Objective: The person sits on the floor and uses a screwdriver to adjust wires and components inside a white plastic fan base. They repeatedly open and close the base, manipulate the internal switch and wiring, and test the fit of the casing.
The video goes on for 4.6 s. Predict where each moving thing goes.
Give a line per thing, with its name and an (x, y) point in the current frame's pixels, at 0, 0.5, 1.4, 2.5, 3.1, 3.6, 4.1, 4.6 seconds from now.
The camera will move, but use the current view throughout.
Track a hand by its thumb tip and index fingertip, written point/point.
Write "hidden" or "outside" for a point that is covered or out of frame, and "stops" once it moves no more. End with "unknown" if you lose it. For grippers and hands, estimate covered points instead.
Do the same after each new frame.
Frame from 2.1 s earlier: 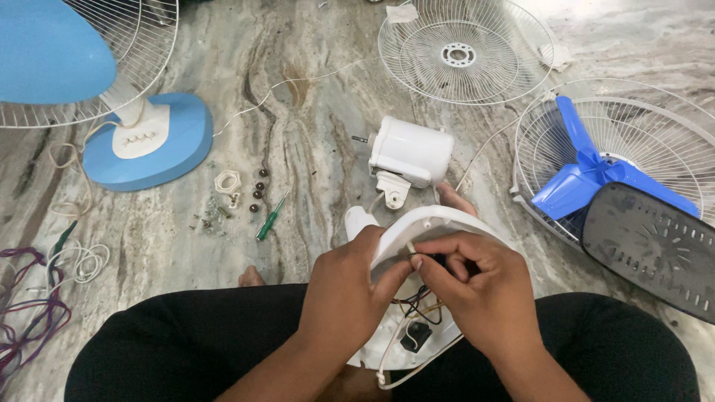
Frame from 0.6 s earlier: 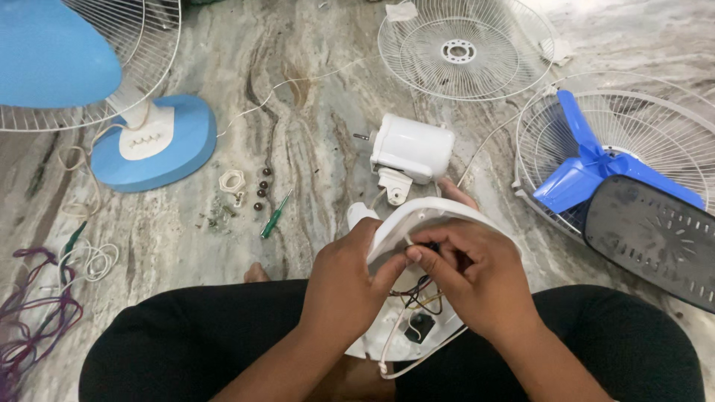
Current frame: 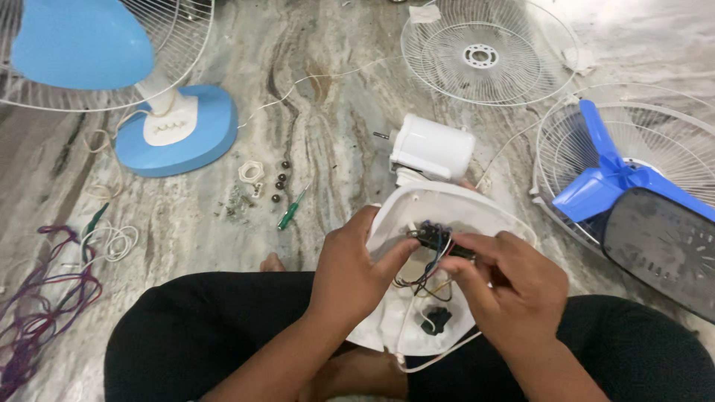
white plastic fan base: (433, 268) (418, 226) (404, 207) (397, 218) (385, 215) (365, 223) (379, 217) (377, 223)
green screwdriver: (290, 211) (290, 211) hidden outside (351, 32) (388, 130) (412, 137) (408, 155)
left hand: (416, 244)/(392, 223) (364, 207)/(362, 196) (348, 198)/(355, 194) (352, 192)/(351, 186) (335, 179)/(333, 178) (319, 181)/(317, 195) (332, 184)/(327, 167) (326, 188)/(321, 185)
right hand: (441, 264)/(459, 239) (193, 322)/(196, 300) (282, 252)/(278, 232) unknown

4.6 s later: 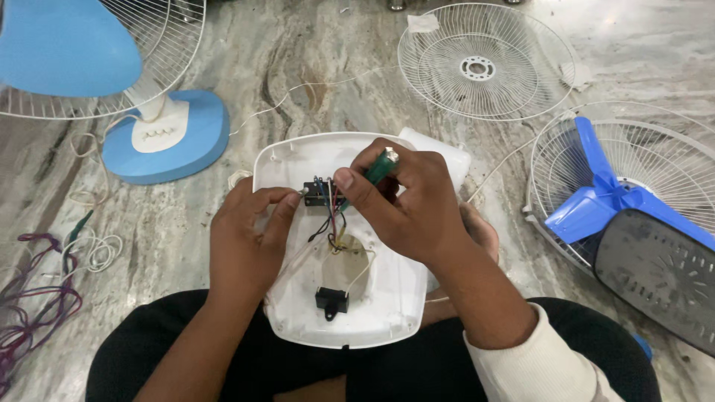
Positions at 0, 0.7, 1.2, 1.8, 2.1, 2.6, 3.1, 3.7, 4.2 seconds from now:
white plastic fan base: (346, 240) (338, 240) (338, 244) (344, 259) (349, 255) (357, 249) (392, 268) (410, 279) (412, 281)
green screwdriver: (371, 176) (367, 183) (356, 195) (369, 239) (366, 241) (368, 251) (429, 297) (447, 310) (434, 313)
left hand: (294, 203)/(290, 200) (291, 199)/(289, 199) (291, 209)/(289, 205) (309, 220)/(303, 217) (313, 227)/(308, 217) (314, 222)/(315, 216) (361, 247)/(361, 238) (377, 256)/(376, 244) (382, 256)/(382, 246)
right hand: (340, 177)/(355, 185) (333, 182)/(346, 187) (338, 194)/(340, 180) (354, 244)/(352, 225) (350, 241)/(360, 217) (353, 261)/(348, 235) (414, 303)/(415, 270) (428, 300)/(428, 281) (420, 312)/(424, 286)

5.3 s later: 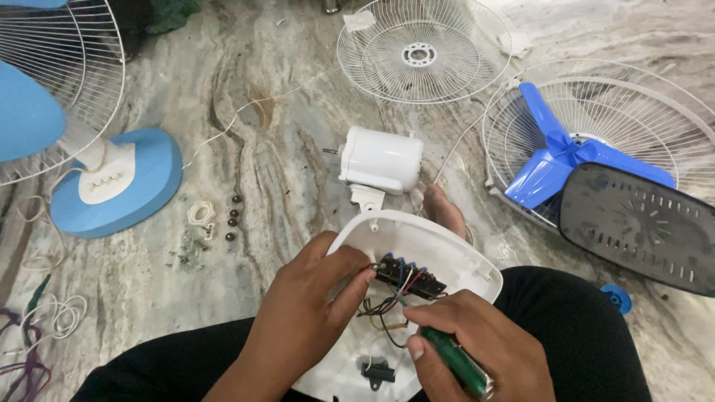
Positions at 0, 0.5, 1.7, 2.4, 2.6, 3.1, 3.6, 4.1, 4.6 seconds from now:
white plastic fan base: (400, 306) (396, 302) (393, 308) (383, 308) (381, 308) (381, 310) stops
green screwdriver: (436, 338) (430, 324) (422, 324) (408, 321) (412, 318) (411, 305) (404, 302) (404, 308) (401, 310)
right hand: (412, 338)/(411, 312) (411, 321)/(414, 295) (395, 328)/(390, 303) (391, 330)/(402, 298) (404, 334)/(403, 296) (408, 313)/(415, 296) (399, 317)/(403, 299) (395, 320)/(407, 301) (389, 316)/(408, 282)

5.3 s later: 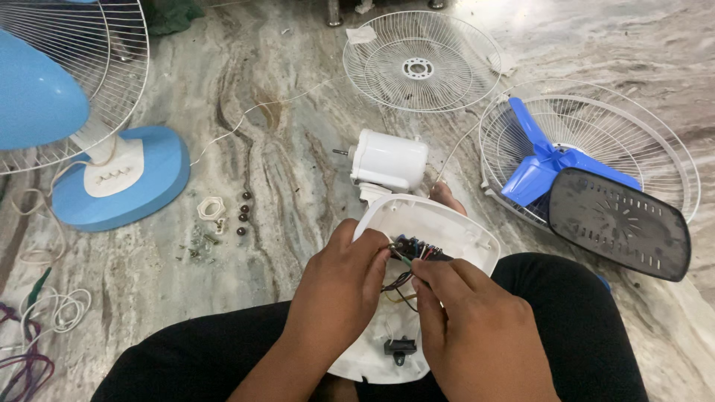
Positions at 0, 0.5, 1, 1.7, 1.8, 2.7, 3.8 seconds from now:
white plastic fan base: (408, 288) (406, 292) (399, 295) (405, 298) (407, 298) (399, 301) (397, 300)
green screwdriver: (418, 272) (415, 266) (411, 270) (431, 294) (432, 292) (435, 304) (417, 270)
left hand: (385, 258)/(381, 250) (385, 260)/(384, 250) (384, 266)/(380, 252) (385, 271)/(382, 253) (385, 274)/(381, 255) (363, 274)/(369, 224) (385, 269)/(387, 225)
right hand: (419, 290)/(419, 269) (418, 282)/(430, 274) (415, 282)/(424, 275) (423, 297)/(433, 291) (417, 290)/(427, 289) (429, 285)/(407, 313) (411, 282)/(420, 256)

